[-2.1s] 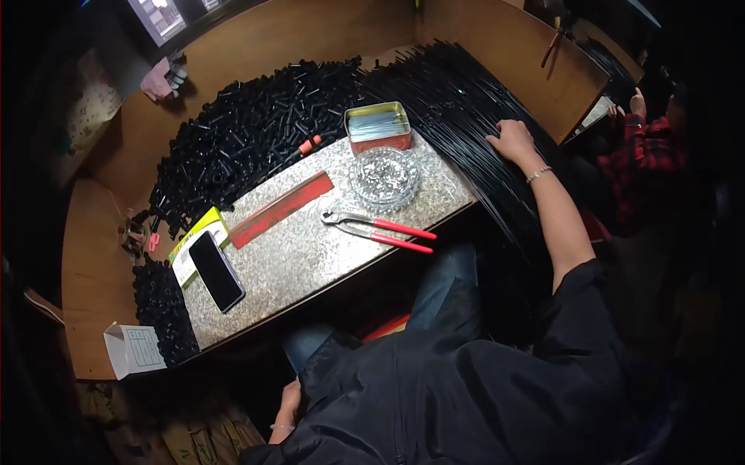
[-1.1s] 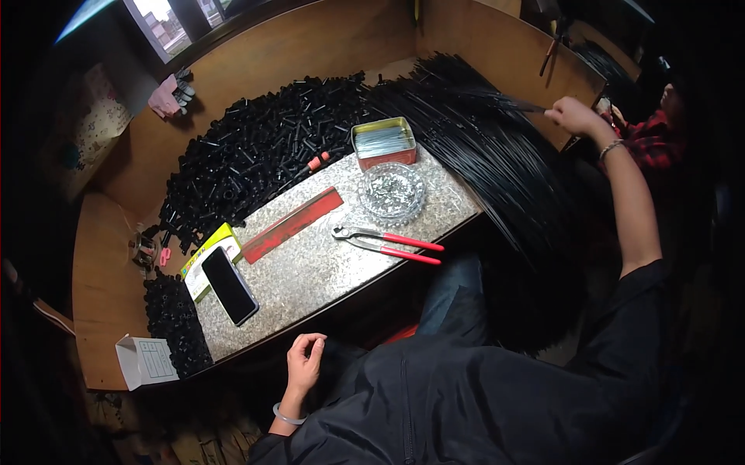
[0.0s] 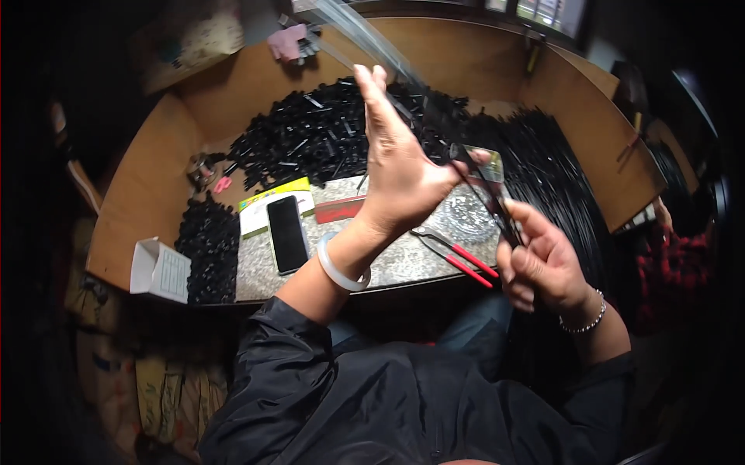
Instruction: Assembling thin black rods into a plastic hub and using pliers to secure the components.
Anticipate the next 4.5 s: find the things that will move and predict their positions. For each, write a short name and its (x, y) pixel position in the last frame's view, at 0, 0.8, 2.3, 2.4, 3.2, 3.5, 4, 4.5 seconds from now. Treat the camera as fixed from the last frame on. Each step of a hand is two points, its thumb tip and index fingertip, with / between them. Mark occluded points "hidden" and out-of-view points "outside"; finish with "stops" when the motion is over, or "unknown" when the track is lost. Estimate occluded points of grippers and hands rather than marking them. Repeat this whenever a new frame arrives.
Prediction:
bundle of thin black rods: (433, 114) (306, 164) (317, 194) (317, 195) (372, 197) (373, 206) (382, 200) (409, 194)
thin black rod: hidden hidden hidden hidden (565, 119) (576, 137) (598, 122) (447, 201)
left hand: (468, 158)/(365, 67) (309, 136)/(330, 126) (332, 173)/(354, 160) (332, 173)/(354, 160) (402, 184)/(409, 153) (399, 188)/(413, 160) (411, 185)/(418, 151) (437, 191)/(435, 153)
right hand: (518, 253)/(493, 207) (523, 284)/(508, 289) (565, 209)/(569, 212) (569, 209)/(573, 212) (601, 181)/(598, 186) (611, 168)/(613, 173) (645, 170)/(643, 180) (509, 281)/(497, 276)

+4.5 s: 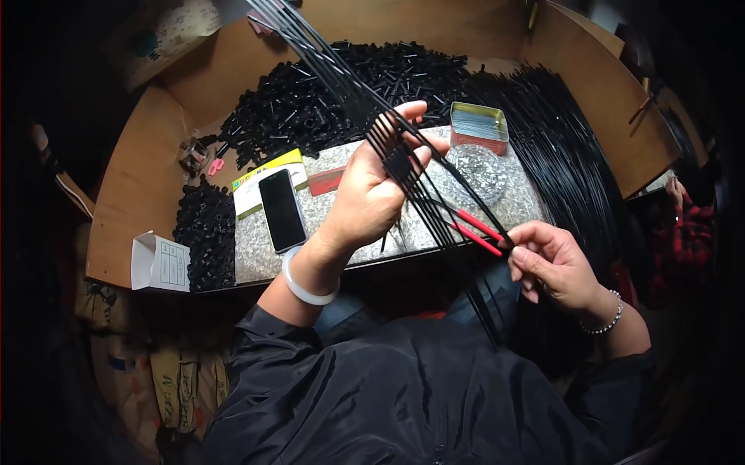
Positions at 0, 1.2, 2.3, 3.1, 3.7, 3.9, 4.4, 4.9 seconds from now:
bundle of thin black rods: (396, 157) (304, 171) (347, 234) (430, 207) (467, 139) (396, 215) (391, 235) (383, 206)
left hand: (428, 152)/(423, 109) (319, 154)/(329, 127) (315, 131)/(324, 78) (463, 204)/(467, 171) (392, 199)/(406, 185) (358, 144)/(357, 124) (407, 252)/(419, 238) (399, 265)/(433, 253)
right hand: (516, 251)/(503, 245) (548, 144)/(553, 146) (486, 384)/(487, 385) (540, 355)/(516, 285) (511, 295)/(501, 309) (437, 288)/(435, 289) (417, 281)/(419, 270) (475, 143)/(477, 139)

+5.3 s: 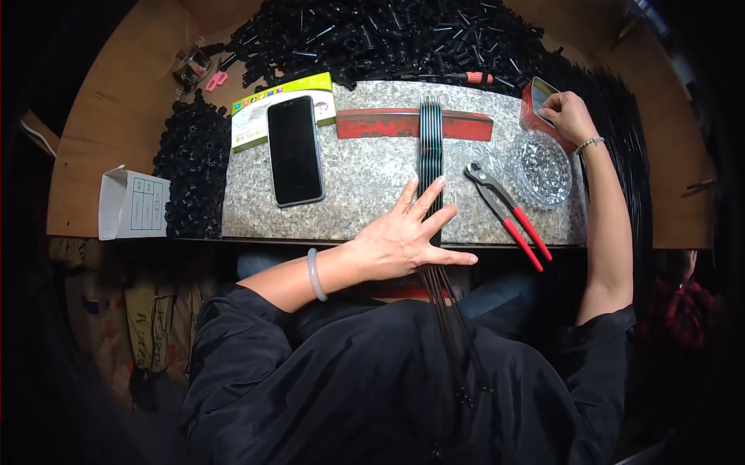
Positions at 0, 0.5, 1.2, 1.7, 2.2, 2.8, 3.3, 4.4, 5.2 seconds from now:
short metal wire: hidden (459, 109) (448, 111) (437, 108) (436, 107) (432, 104) hidden hidden hidden
short metal wire: hidden hidden hidden hidden hidden hidden hidden (457, 103) (435, 107)
right hand: (544, 113)/(546, 109) (474, 106)/(476, 103) (460, 108)/(462, 110) (454, 105)/(458, 108) (453, 106)/(453, 105) (449, 105)/(438, 90) (542, 112)/(545, 107) (473, 96)/(473, 93) (445, 103)/(448, 105)

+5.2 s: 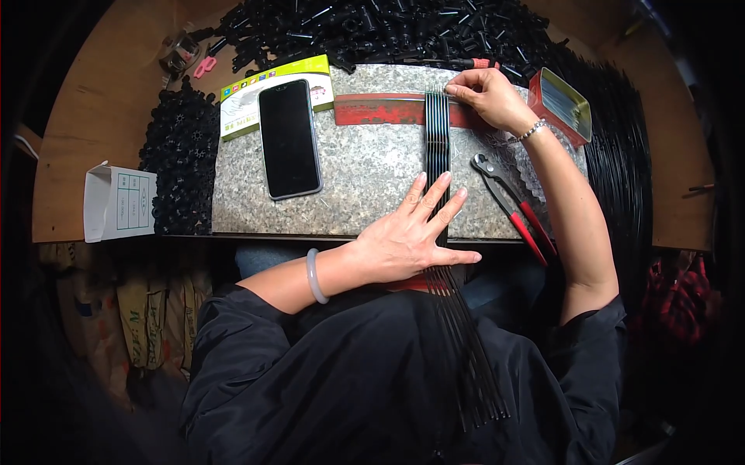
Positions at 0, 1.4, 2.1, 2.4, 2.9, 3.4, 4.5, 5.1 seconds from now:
bundle of thin black rods: hidden hidden (437, 153) (437, 148) (467, 208) (482, 224) (480, 223) (475, 220)
short metal wire: hidden hidden hidden hidden hidden (552, 314) (545, 315) (528, 317)
right hand: (449, 90)/(451, 92) (452, 86)/(439, 81) (525, 62)/(528, 59) (553, 108)/(555, 103) (612, 159)/(605, 152) (572, 323)/(584, 322) (564, 321)/(575, 320) (557, 321)/(563, 318)

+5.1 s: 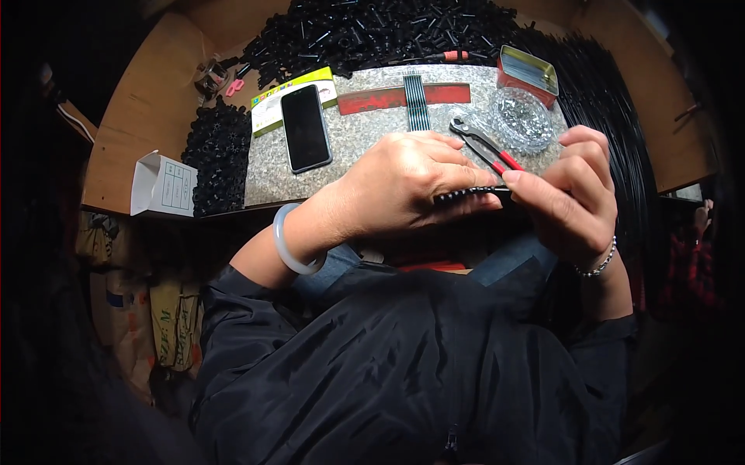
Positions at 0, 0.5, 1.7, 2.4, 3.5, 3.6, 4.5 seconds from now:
bundle of thin black rods: (419, 122) (419, 124) (540, 278) (482, 250) (467, 247) (468, 246) (461, 275)
left hand: (480, 208)/(490, 180) (478, 229)/(485, 193) (474, 243)/(471, 242) (525, 269)/(557, 165) (393, 38)/(398, 34) (391, 37)/(393, 35) (422, 38)/(423, 46)
right hand: (522, 198)/(514, 177) (503, 211)/(496, 187) (640, 291)/(615, 278) (440, 239)/(436, 241) (474, 197)/(455, 218) (476, 196)/(457, 217) (466, 208)/(444, 219)

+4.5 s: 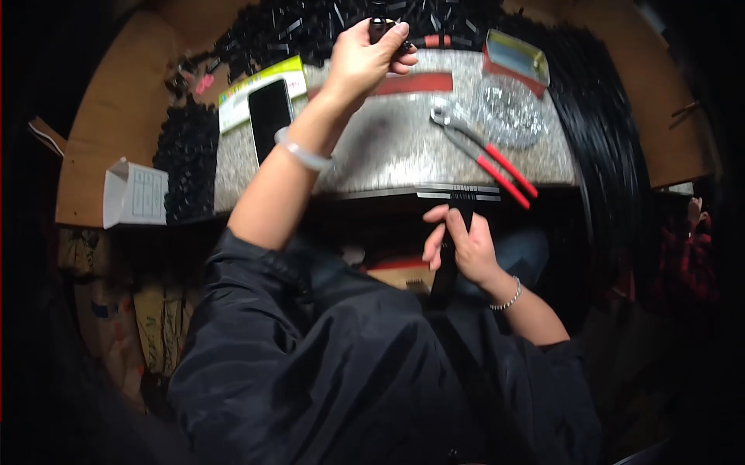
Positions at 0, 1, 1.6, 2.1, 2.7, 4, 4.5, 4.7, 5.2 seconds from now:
bundle of thin black rods: (445, 279) (426, 307) stops
short metal wire: (461, 196) (439, 217) (438, 211) (438, 212) (434, 214) (447, 212) (448, 217) (445, 217) (440, 214)
short metal wire: (461, 187) (441, 207) (440, 202) (441, 203) (437, 205) (447, 203) (448, 209) (445, 209) (439, 208)
long black plastic hub: (381, 28) (375, 190) (380, 178) (374, 181) (369, 195) (359, 211) (370, 215) (369, 214) (376, 208)
small black plastic hub: hidden (411, 196) (413, 185) (409, 184) (416, 194) (421, 197) (424, 199) stops
left hand: (405, 26)/(406, 34) (409, 196)/(426, 198) (410, 189)/(424, 172) (409, 187)/(424, 178) (412, 200)/(423, 196) (392, 204)/(418, 193) (422, 223)/(422, 196) (420, 229)/(426, 201) (418, 224)/(419, 212)
right hand: (450, 209)/(427, 220) (433, 243)/(421, 244) (432, 239)/(422, 241) (433, 238)/(421, 241) (429, 240)/(414, 240) (428, 241)/(410, 228) (439, 242)/(416, 238) (440, 240)/(414, 245) (448, 234)/(411, 255)

